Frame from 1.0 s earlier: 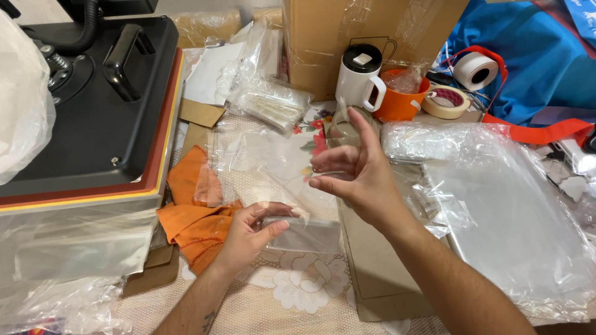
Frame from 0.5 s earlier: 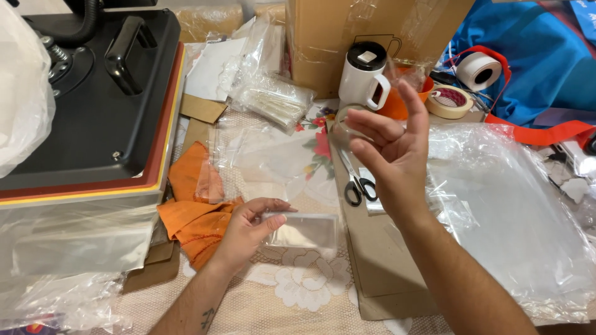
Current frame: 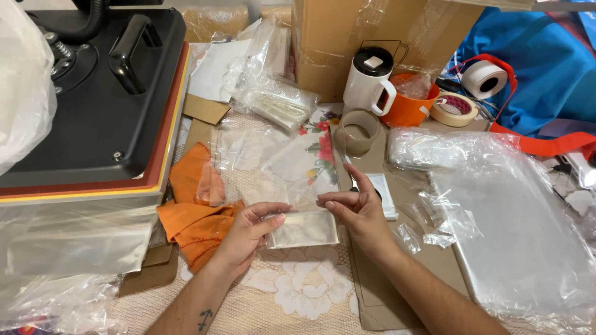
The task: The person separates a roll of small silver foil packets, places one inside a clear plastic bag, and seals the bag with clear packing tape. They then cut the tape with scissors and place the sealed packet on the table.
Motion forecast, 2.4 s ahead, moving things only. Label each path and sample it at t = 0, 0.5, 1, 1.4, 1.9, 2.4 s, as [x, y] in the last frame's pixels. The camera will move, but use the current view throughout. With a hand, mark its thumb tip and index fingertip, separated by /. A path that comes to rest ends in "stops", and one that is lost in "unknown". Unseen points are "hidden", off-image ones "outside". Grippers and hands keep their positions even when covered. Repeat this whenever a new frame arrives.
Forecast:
clear plastic bag with silver packets: [302, 228] [300, 225] [305, 208] [307, 218] [304, 225] [295, 215]
strip of clear packing tape: [341, 152] [339, 161] [356, 153] [346, 156] [340, 163] [338, 161]
left hand: [285, 218]/[289, 206] [279, 220]/[285, 209] [267, 207]/[290, 202] [275, 209]/[285, 203] [277, 222]/[280, 207] [269, 206]/[276, 205]
right hand: [328, 205]/[347, 166] [333, 206]/[346, 170] [329, 215]/[367, 160] [328, 215]/[356, 163] [337, 202]/[349, 168] [328, 242]/[349, 167]

